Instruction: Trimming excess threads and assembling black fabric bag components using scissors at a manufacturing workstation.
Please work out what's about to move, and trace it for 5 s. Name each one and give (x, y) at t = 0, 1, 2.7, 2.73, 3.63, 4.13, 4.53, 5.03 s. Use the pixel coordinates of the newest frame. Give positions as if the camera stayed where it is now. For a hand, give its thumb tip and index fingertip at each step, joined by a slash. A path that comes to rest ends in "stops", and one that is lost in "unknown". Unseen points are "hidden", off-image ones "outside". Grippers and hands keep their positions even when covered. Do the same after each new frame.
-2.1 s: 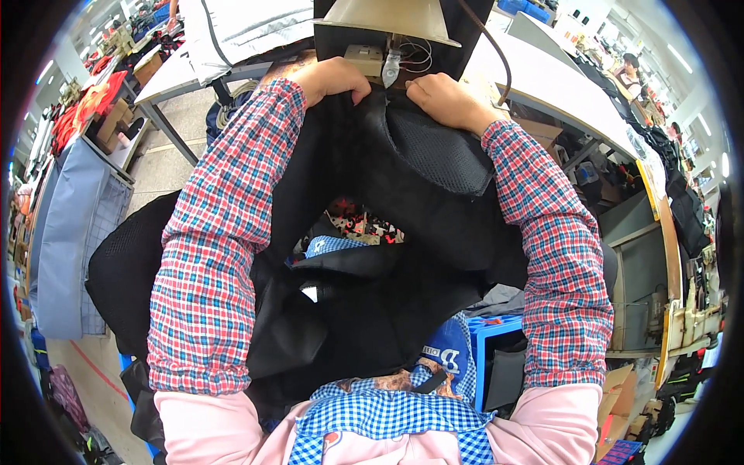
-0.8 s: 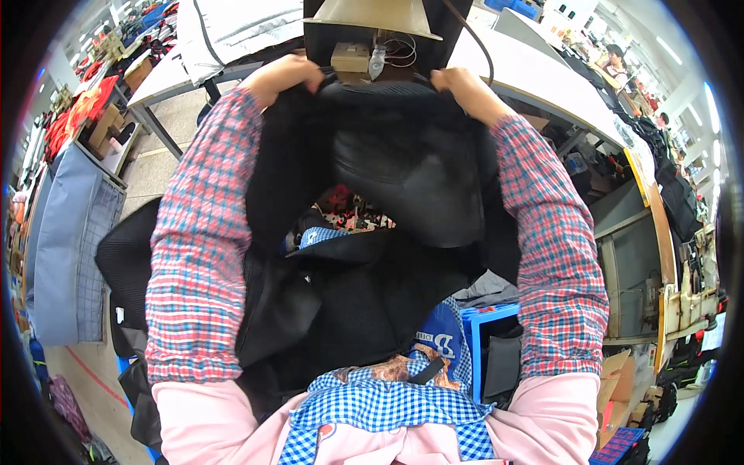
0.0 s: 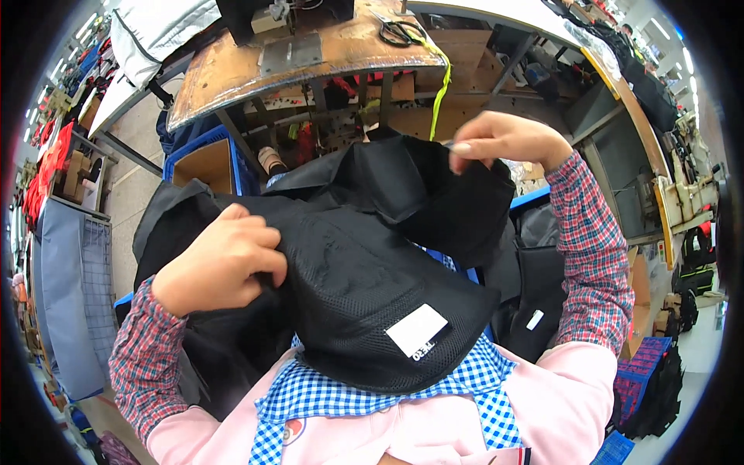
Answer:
black fabric bag panel with mesh: (453, 203) (458, 164) (392, 93) (390, 94) (501, 110) hidden hidden hidden
black fabric bag panel with mesh: (360, 291) (341, 283) (256, 131) (256, 132) (181, 168) (303, 210) (321, 195) (270, 188)
left hand: (259, 281)/(273, 280) (364, 214)/(346, 166) (260, 48)/(271, 36) (260, 48)/(271, 35) (153, 98)/(155, 90) (315, 106)/(297, 88) (326, 118)/(314, 147) (247, 115)/(223, 148)
right hand: (456, 151)/(462, 164) (400, 173)/(398, 165) (294, 13)/(305, 14) (294, 13)/(304, 14) outside (313, 138)/(304, 115) (390, 63)/(392, 59) (297, 76)/(300, 59)

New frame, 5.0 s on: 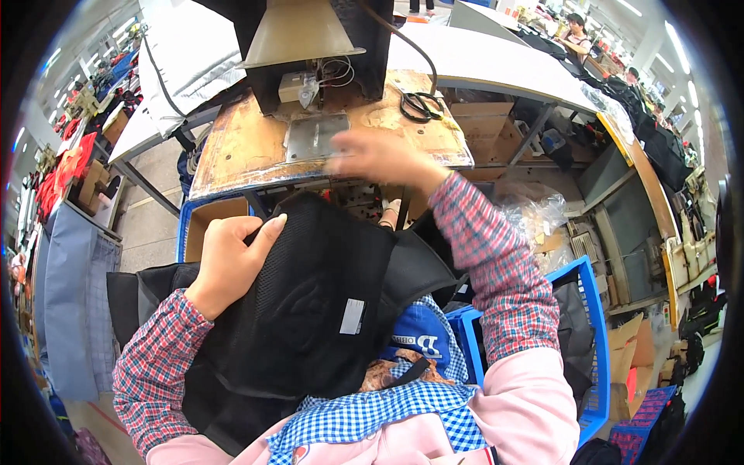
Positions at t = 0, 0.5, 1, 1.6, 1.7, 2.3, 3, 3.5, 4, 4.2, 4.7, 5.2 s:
black fabric bag panel with mesh: (302, 302) (359, 321) (391, 340) (380, 301) (366, 301) (384, 310) (422, 206) (415, 167) (417, 153) (420, 147) (451, 175) (427, 319)
black fabric bag panel with mesh: hidden hidden hidden hidden hidden (254, 355) (306, 255) (319, 220) (323, 208) (326, 202) (296, 195) (266, 354)
left hand: (283, 223)/(256, 250) (269, 258)/(254, 273) (421, 264)/(373, 245) (312, 262)/(319, 240) (300, 253)/(304, 227) (304, 262)/(285, 252) (302, 178)/(303, 157) (306, 134)/(305, 118) (310, 125)/(310, 111) (312, 119)/(311, 105) (244, 116)/(243, 100) (235, 323)/(216, 309)
right hand: (334, 169)/(338, 145) (481, 205)/(486, 173) (414, 298)/(432, 243) (398, 264)/(416, 218) (381, 258)/(405, 221) (348, 277)/(340, 230) (351, 140)/(359, 141) (345, 108)/(351, 105) (344, 100)/(349, 99) (346, 96)/(352, 95) (411, 87)/(412, 84) (385, 278)/(372, 249)

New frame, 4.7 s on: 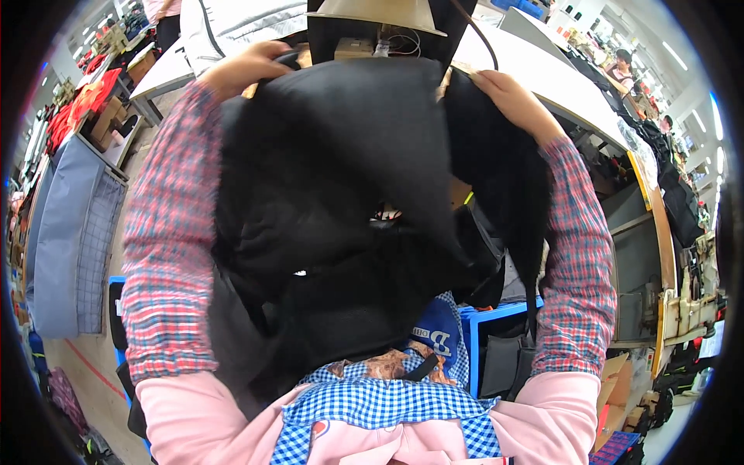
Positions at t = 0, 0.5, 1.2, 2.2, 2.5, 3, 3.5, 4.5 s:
black fabric bag panel with mesh: (494, 174) (447, 313) (515, 269) (475, 315) (452, 225) (446, 161) (444, 148) (453, 128)
black fabric bag panel with mesh: (331, 163) (287, 333) (335, 322) (315, 321) (306, 249) (306, 173) (313, 158) (282, 158)
left hand: (291, 70)/(291, 53) (256, 295)/(239, 278) (437, 307)/(414, 278) (394, 274)/(378, 241) (368, 164)/(363, 143) (365, 101)/(354, 84) (363, 82)/(357, 72) (318, 81)/(313, 72)
right hand: (474, 79)/(472, 76) (414, 265)/(404, 233) (507, 269)/(505, 252) (448, 239)/(448, 258) (444, 140)/(459, 159) (422, 92)/(430, 90) (415, 74)/(426, 78) (440, 57)/(443, 59)

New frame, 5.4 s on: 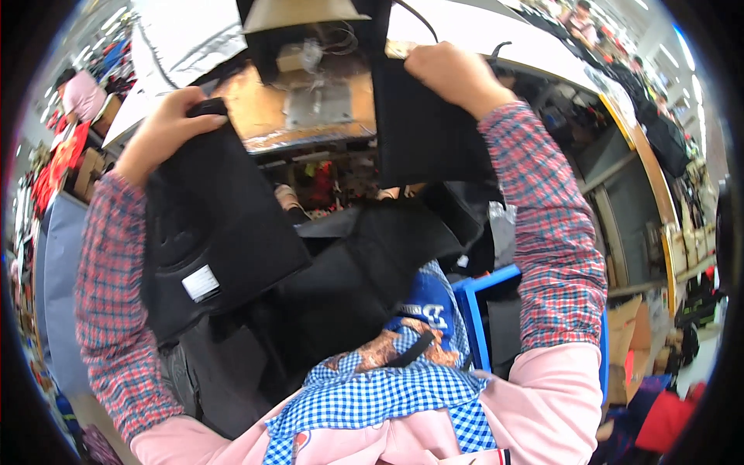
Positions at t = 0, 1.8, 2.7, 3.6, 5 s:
black fabric bag panel with mesh: (215, 232) (373, 291) (426, 328) (467, 287) (393, 225)
black fabric bag panel with mesh: hidden hidden hidden (300, 307) (254, 274)
left hand: (218, 122)/(202, 115) (405, 172)/(376, 187) (440, 234)/(422, 214) (303, 391)/(311, 381) (319, 170)/(322, 171)
right hand: (421, 65)/(418, 60) (420, 206)/(426, 185) (442, 239)/(457, 224) (491, 165)/(496, 172) (376, 148)/(388, 150)

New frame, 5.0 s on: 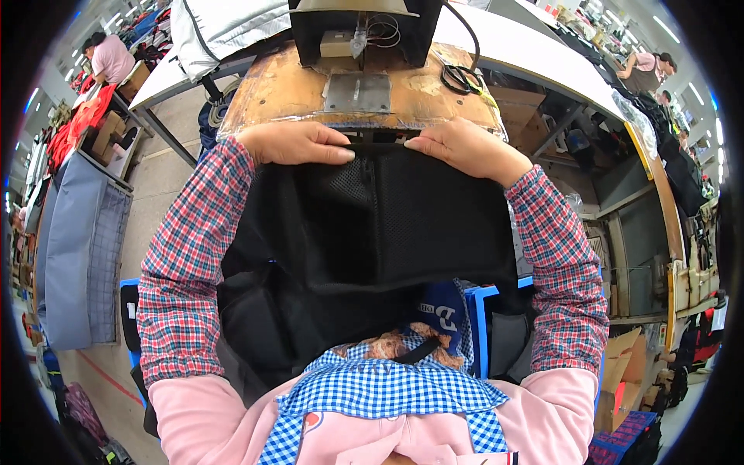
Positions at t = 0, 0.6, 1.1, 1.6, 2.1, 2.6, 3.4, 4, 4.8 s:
black fabric bag panel with mesh: (418, 221) (420, 147) (424, 129) (425, 122) (424, 123) (446, 184) (431, 204) (435, 200) (418, 123)
black fabric bag panel with mesh: (267, 256) (269, 189) (277, 179) (279, 178) (279, 180) (273, 197) (321, 222) (319, 213) (322, 173)
left hand: (352, 157)/(352, 159) (343, 69)/(337, 76) (341, 58)/(334, 60) (344, 49)/(336, 56) (339, 48)/(336, 53) (312, 108)/(302, 115) (347, 189)/(326, 195) (336, 131)/(310, 147) (333, 63)/(317, 79)
right hand: (411, 143)/(420, 147) (397, 70)/(417, 85) (399, 58)/(405, 61) (401, 52)/(409, 59) (402, 53)/(410, 56) (444, 114)/(457, 128) (423, 209)/(426, 163) (417, 160)/(418, 157) (407, 79)/(406, 77)

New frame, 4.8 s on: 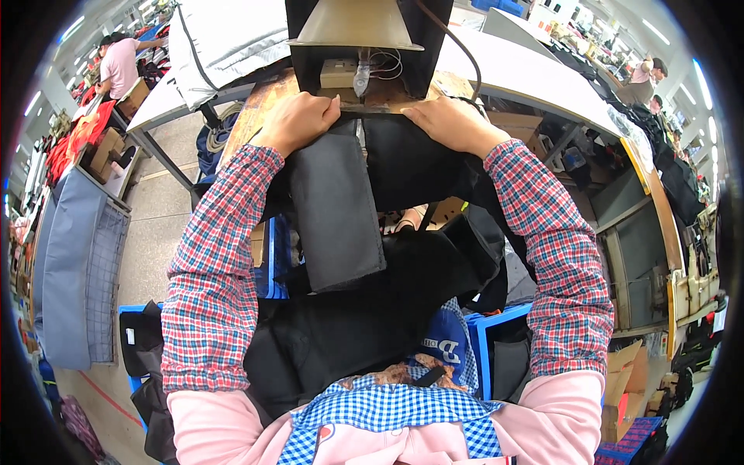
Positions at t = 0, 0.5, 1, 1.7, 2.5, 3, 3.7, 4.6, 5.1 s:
black fabric bag panel with mesh: (424, 163) (421, 149) (423, 149) (415, 149) (427, 144) (587, 303) hidden hidden hidden
black fabric bag panel with mesh: (325, 209) (324, 191) (322, 192) (318, 186) (299, 224) (349, 277) (384, 259) (365, 275) (359, 281)
black-handled scissors: (458, 111) (458, 111) (458, 111) (458, 111) (458, 111) (458, 111) (458, 111) (423, 237) (421, 249)
left hand: (338, 100)/(321, 115) (336, 84)/(319, 98) (337, 79)/(321, 92) (334, 77)/(320, 90) (287, 98)/(273, 116) (296, 188)/(287, 191) (351, 217)/(345, 211) (366, 208)/(361, 205) (368, 217)/(364, 216)
right hand: (413, 118)/(412, 114) (404, 103)/(401, 95) (402, 98)/(411, 93) (417, 99)/(403, 84) (415, 93)/(422, 95) (678, 278)/(677, 280) (546, 177)/(551, 164) (415, 268)/(428, 227) (410, 277)/(425, 238)

